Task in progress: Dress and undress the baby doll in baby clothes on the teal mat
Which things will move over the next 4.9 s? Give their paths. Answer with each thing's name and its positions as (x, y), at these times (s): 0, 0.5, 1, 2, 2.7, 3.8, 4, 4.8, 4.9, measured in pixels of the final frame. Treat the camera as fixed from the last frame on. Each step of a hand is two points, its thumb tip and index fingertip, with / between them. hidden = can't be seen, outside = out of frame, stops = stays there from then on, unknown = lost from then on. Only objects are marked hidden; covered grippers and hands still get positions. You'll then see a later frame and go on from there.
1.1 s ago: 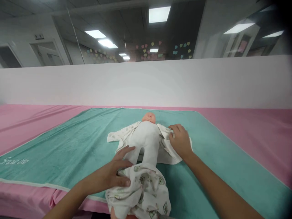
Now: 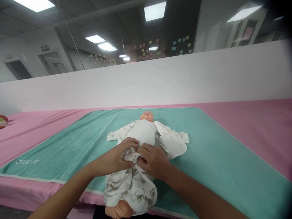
white patterned baby pants: (131, 182) (146, 175) (143, 169) (142, 158) (145, 160) (138, 158) (140, 157) stops
baby doll with white cloth body: (143, 137) (143, 137) (143, 137) (144, 131) (144, 130) (141, 130) (140, 129) (142, 130) (142, 130)
left hand: (132, 161)/(140, 150) (147, 154)/(147, 156) (127, 145)/(136, 140) (137, 126)/(139, 127) (130, 139)/(130, 141) (136, 130)/(136, 130) (134, 129)/(135, 131) (136, 126)/(134, 129) (137, 126)/(135, 128)
right hand: (142, 157)/(139, 155) (148, 145)/(144, 136) (150, 144)/(146, 134) (158, 132)/(151, 126) (161, 135)/(158, 132) (145, 133)/(152, 135) (139, 127)/(145, 130) (147, 127)/(151, 130) (147, 126)/(151, 130)

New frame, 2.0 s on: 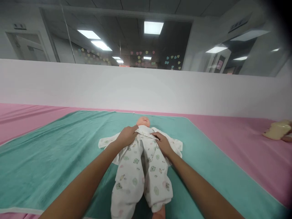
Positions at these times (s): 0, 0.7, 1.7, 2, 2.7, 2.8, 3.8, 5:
white patterned baby pants: (141, 169) (145, 172) (140, 170) (142, 170) (141, 168) (141, 168) (139, 166) (147, 166)
left hand: (137, 133)/(138, 135) (130, 148)/(128, 150) (137, 138)/(137, 138) (134, 137)/(135, 139) (135, 133)/(132, 136) (136, 133)/(133, 135) unknown
right hand: (158, 141)/(151, 134) (160, 144)/(157, 140) (146, 142)/(153, 144) (142, 135)/(146, 138) (148, 135)/(151, 138) (147, 134)/(151, 138) (154, 140)/(158, 146) (157, 144)/(162, 143)

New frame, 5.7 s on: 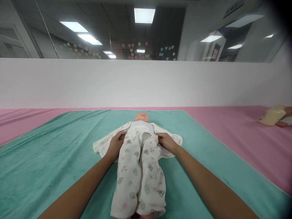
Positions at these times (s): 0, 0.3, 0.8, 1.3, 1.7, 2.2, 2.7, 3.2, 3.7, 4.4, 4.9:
white patterned baby pants: (140, 167) (140, 166) (140, 165) (141, 165) (138, 170) (140, 168) (139, 165) (140, 171) (141, 164) (140, 168) (150, 163)
white patterned baby shirt: (157, 130) (157, 130) (157, 130) (157, 130) (157, 130) (157, 130) (157, 130) (157, 130) (157, 130) (162, 137) (162, 135)
left hand: (128, 138)/(128, 135) (127, 134)/(129, 132) (125, 128)/(125, 133) (124, 133)/(126, 133) (131, 136)/(133, 130) (129, 192)/(132, 187) outside outside outside/(150, 211) (121, 160)/(125, 153) (138, 162)/(141, 159)
right hand: (157, 141)/(156, 141) (156, 136)/(154, 136) (150, 127)/(152, 132) (152, 128)/(151, 126) (139, 145)/(134, 137) (156, 137)/(156, 147) outside/(155, 217) outside (158, 162)/(154, 165) (164, 151)/(164, 156) (160, 150)/(155, 146)

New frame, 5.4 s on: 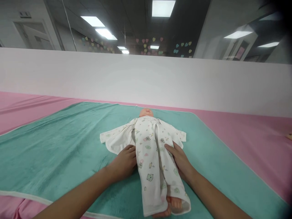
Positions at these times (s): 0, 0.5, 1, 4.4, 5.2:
white patterned baby shirt: (164, 131) (165, 133) (165, 134) (147, 134) (149, 137)
left hand: (137, 162)/(144, 163) (120, 141)/(119, 137) (127, 134)/(122, 141) unknown
right hand: (167, 144)/(163, 139) (178, 140)/(178, 138) (176, 136)/(179, 139) (152, 118)/(154, 121) (153, 113)/(153, 116)

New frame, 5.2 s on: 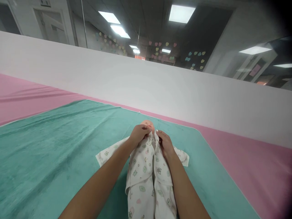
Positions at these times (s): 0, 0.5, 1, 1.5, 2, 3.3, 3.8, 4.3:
white patterned baby shirt: (148, 159) (149, 160) (148, 160) (148, 160) (149, 160) (149, 161) (147, 167) (148, 164)
left hand: (151, 131)/(150, 133) (154, 133)/(153, 135) (153, 133)/(150, 133) (152, 134)/(150, 132) (153, 135)/(151, 132) (149, 133)/(150, 133) (147, 150)/(152, 144) (145, 144)/(151, 142)
right hand: (157, 132)/(156, 134) (156, 134)/(154, 133) (154, 135)/(152, 133) (151, 137)/(151, 132) (154, 133)/(153, 132) (153, 137)/(154, 134) (153, 151)/(156, 152) (157, 146)/(155, 146)

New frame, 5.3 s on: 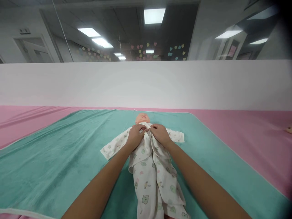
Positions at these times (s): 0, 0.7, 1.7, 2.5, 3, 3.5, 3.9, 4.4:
right hand: (152, 128)/(150, 132) (150, 129)/(147, 129) (149, 132)/(148, 128) (149, 130)/(148, 129) (150, 131)/(144, 124) (150, 130)/(145, 126) stops

